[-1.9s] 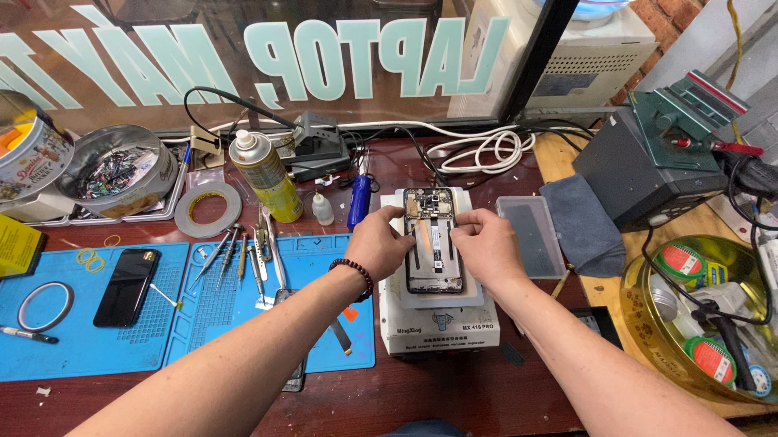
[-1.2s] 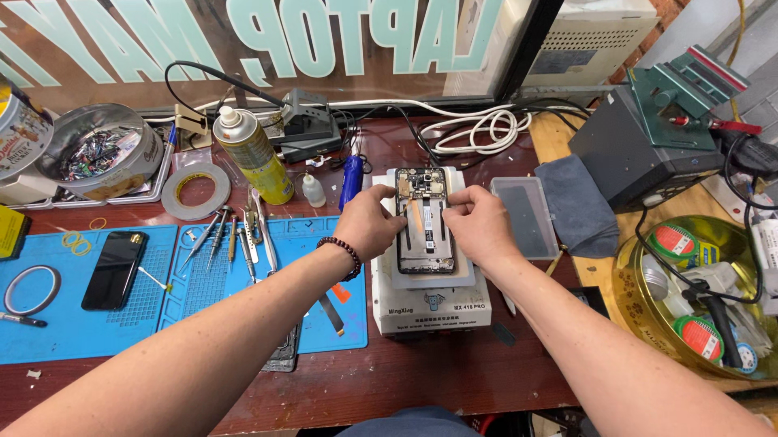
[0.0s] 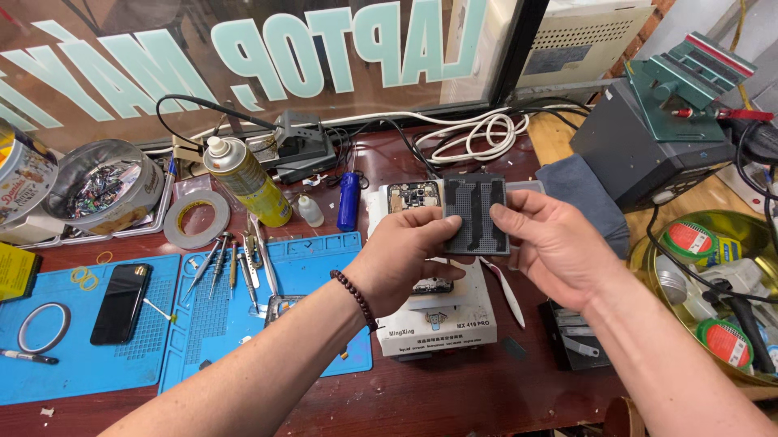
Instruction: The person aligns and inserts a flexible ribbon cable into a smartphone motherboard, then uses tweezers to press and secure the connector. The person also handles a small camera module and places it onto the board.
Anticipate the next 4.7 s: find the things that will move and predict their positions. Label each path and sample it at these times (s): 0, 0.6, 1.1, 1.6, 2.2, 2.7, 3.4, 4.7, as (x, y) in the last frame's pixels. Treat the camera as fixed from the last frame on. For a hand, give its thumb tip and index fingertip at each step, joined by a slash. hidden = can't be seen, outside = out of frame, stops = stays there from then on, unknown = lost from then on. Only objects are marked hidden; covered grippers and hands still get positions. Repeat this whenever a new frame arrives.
black phone battery with orange strip: (475, 214) (487, 229) (489, 215) (468, 190) (427, 238) (426, 244) (429, 247) (432, 250)
left hand: (452, 219)/(465, 226) (455, 205)/(470, 207) (418, 228)/(411, 218) (395, 226)/(392, 215) (395, 231)/(393, 222) (395, 236)/(396, 227) (412, 249)/(393, 230) (425, 261)/(406, 220)
right hand: (504, 207)/(491, 201) (461, 238)/(467, 226) (520, 190)/(516, 193) (506, 176)/(502, 177) (447, 210)/(444, 214) (439, 223)/(440, 211) (437, 228)/(441, 207) (450, 245)/(455, 224)

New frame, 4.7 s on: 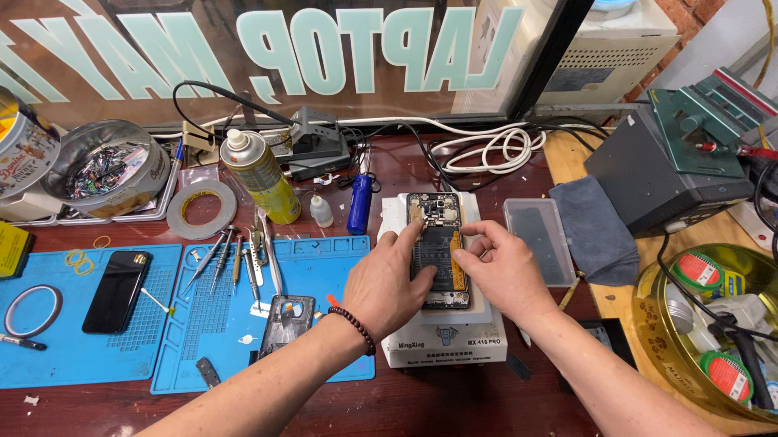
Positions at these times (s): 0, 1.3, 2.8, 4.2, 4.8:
left hand: (432, 270)/(415, 226) (424, 262)/(417, 239) (433, 264)/(423, 241) (433, 270)/(423, 248) (431, 268)/(420, 248)
right hand: (457, 255)/(462, 234) (451, 253)/(456, 230) (443, 237)/(433, 224) (443, 245)/(428, 223) (437, 237)/(432, 214)

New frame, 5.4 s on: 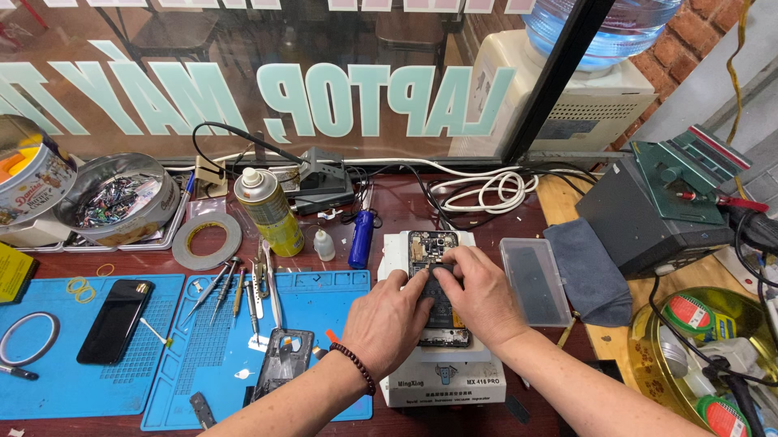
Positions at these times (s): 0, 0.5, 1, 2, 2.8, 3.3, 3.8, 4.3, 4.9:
right hand: (439, 272)/(448, 260) (440, 272)/(440, 259) (440, 273)/(435, 259) (440, 276)/(427, 259) (442, 272)/(441, 255) (442, 276)/(433, 258) (443, 276)/(429, 257) (444, 275)/(443, 258) (445, 279)/(434, 262)

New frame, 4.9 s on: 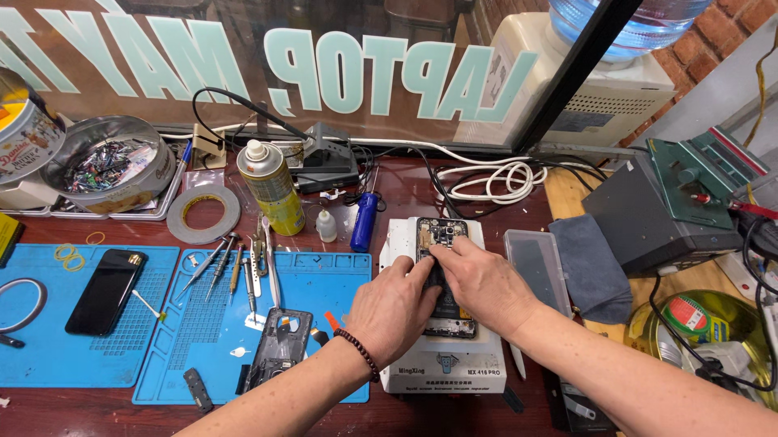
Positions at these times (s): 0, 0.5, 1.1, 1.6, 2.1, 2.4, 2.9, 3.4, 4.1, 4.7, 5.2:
left hand: (435, 295)/(427, 268) (421, 242)/(409, 254) (420, 248)/(396, 240) (423, 247)/(403, 245) (424, 239)/(406, 242) (423, 241)/(406, 244) (420, 241)/(405, 245) (417, 242)/(402, 244) (405, 237)/(392, 235) (402, 270)/(390, 256) (329, 267)/(324, 260)
right hand: (446, 267)/(436, 249) (445, 263)/(455, 231) (441, 264)/(439, 242) (439, 266)/(432, 248) (458, 255)/(457, 242) (469, 247)/(466, 240) (454, 257)/(453, 245) (465, 251)/(463, 245) (447, 249)/(450, 239) (430, 258)/(444, 238) (440, 256)/(452, 234)

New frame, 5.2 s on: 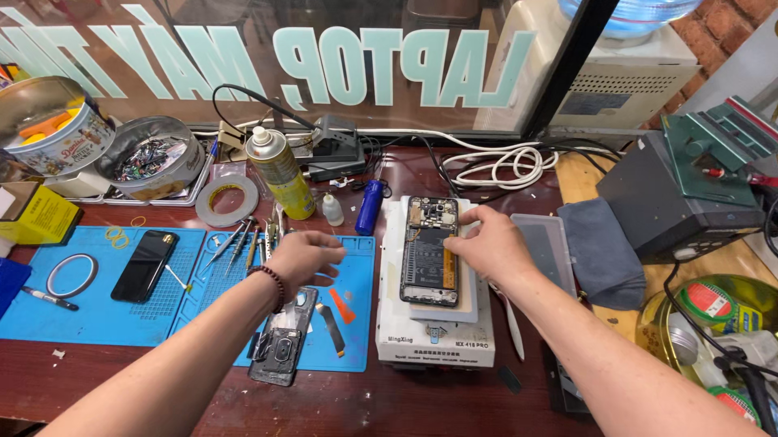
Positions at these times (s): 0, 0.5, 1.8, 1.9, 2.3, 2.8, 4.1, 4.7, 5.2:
black camera module cover plate: (300, 302) (309, 303) (343, 266) (341, 267) stops
black flex ribbon cable: (332, 329) (332, 329) (332, 329) (332, 329) (332, 329) (330, 291) (299, 210) (194, 265) (190, 267)
left hand: (343, 255)/(340, 249) (301, 350)/(303, 335) (341, 259)/(342, 254) (329, 264)/(334, 254) (338, 309)/(336, 292) (339, 303)/(336, 296) (380, 206)/(386, 214) (217, 256)/(214, 253) (331, 301)/(318, 296)
right hand: (449, 244)/(463, 224) (478, 246)/(488, 224) (474, 245)/(485, 223) (473, 246)/(484, 223) (473, 245)/(484, 223) (468, 232)/(478, 212) (414, 218)/(394, 230) (351, 224)/(346, 231) (371, 236)/(366, 244)

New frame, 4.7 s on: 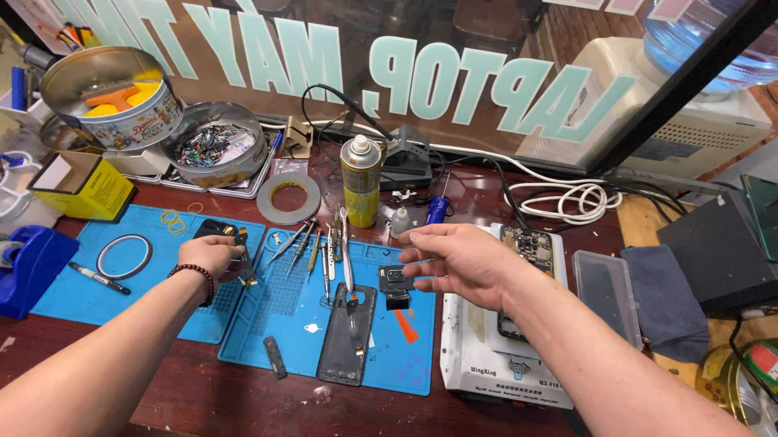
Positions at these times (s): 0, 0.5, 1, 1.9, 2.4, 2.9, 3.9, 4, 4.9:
black flex ribbon cable: (356, 333) (357, 327) (352, 320) (406, 286) (522, 266) (551, 274) (531, 276) stops
left hand: (247, 246)/(243, 242) (358, 306)/(344, 299) (347, 305)/(333, 302) (378, 259)/(371, 260) (452, 205)/(446, 207) (464, 209)/(478, 202) (455, 212)/(465, 213) (454, 215)/(464, 213) (452, 221)/(458, 213)
right hand: (412, 238)/(400, 242) (426, 252)/(416, 258) (448, 260)/(435, 265) (443, 268)/(433, 269) (488, 248)/(473, 251) (499, 260)/(497, 255) (502, 260)/(490, 259) (502, 261)/(490, 260) (512, 259)/(491, 265)

